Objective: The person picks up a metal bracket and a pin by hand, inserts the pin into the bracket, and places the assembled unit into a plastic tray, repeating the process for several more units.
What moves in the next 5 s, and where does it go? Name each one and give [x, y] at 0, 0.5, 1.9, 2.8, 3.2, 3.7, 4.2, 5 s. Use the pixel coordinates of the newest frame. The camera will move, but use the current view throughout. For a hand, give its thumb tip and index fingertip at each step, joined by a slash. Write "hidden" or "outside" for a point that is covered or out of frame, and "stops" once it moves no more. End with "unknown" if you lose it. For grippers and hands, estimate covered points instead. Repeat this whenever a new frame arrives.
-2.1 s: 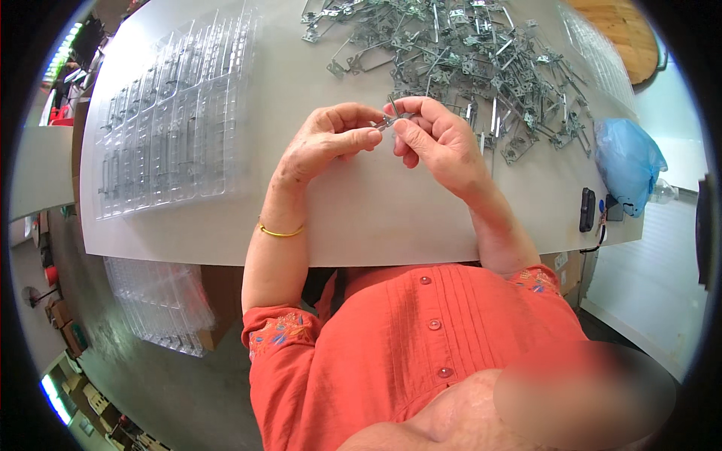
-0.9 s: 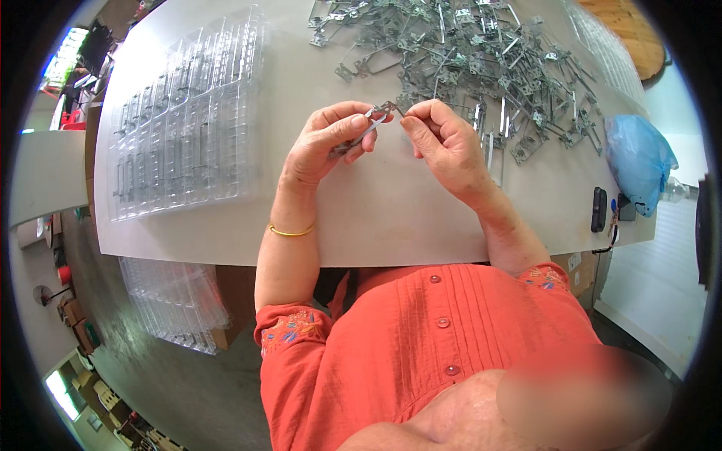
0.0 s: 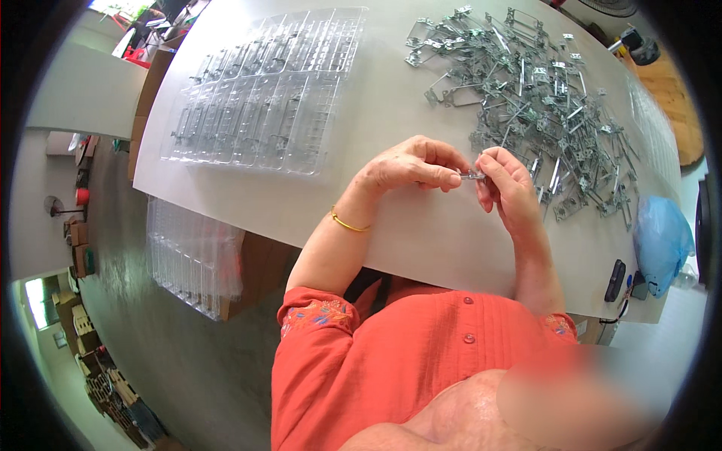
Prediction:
metal bracket: [465, 176] [436, 151] [440, 129] [460, 139] [460, 149] [454, 146] [456, 137] [455, 147]
thin dark metal pin: [479, 171] [480, 147] [477, 147] [503, 137] [493, 146] [501, 138] [482, 140] [477, 141]
left hand: [459, 181]/[466, 175] [444, 140]/[457, 147] [435, 129]/[454, 121] [439, 141]/[459, 113] [433, 125]/[448, 140] [441, 135]/[442, 153] [437, 133]/[447, 144] [446, 147]/[449, 143]
right hand: [485, 154]/[479, 164] [486, 151]/[481, 152] [478, 155]/[474, 160] [503, 145]/[497, 142] [491, 156]/[495, 152] [497, 150]/[500, 146] [484, 152]/[488, 147] [482, 153]/[477, 141]

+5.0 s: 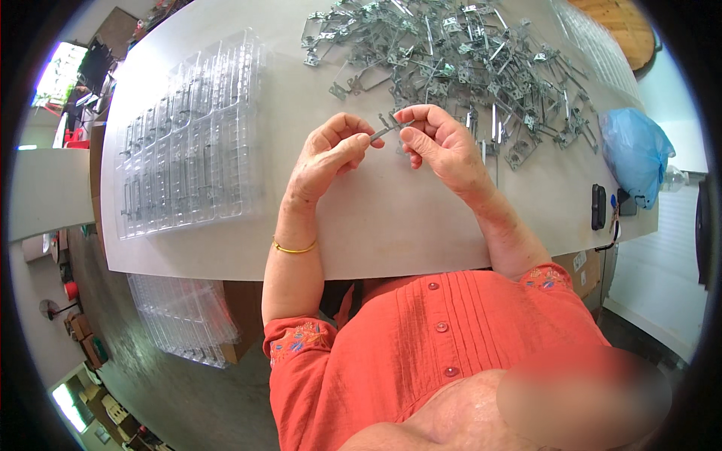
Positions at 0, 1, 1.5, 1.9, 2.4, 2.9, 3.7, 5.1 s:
metal bracket: [377, 134] [355, 136] [368, 130] [377, 137] [383, 152] [372, 139] stops
left hand: [367, 138]/[371, 132] [348, 123]/[365, 121] [356, 132]/[365, 122] [366, 144]/[373, 132] [377, 161]/[382, 147] [361, 138]/[371, 132] [372, 145]/[372, 132] [381, 152]/[376, 123]
right hand: [405, 131]/[398, 120] [409, 125]/[405, 127] [403, 131]/[397, 128] [409, 123]/[394, 127] [406, 129]/[397, 140] [413, 124]/[411, 127] [398, 134]/[394, 144] [407, 127]/[403, 128]

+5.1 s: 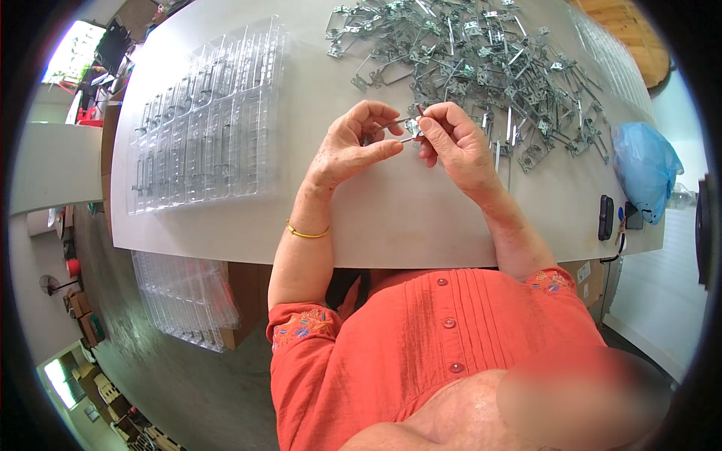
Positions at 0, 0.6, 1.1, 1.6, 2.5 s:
metal bracket: [394, 131] [393, 113] [384, 117] [378, 121] [367, 110]
thin dark metal pin: [421, 112] [417, 114] [399, 129] [402, 126] [391, 140]
left hand: [398, 145]/[395, 116] [382, 120]/[377, 113] [384, 131]/[381, 130] [367, 136]/[368, 131] [370, 127]/[366, 123]
right hand: [425, 122]/[421, 123] [422, 125]/[423, 120] [405, 139]/[407, 133] [406, 136]/[407, 131] [395, 150]/[396, 147]

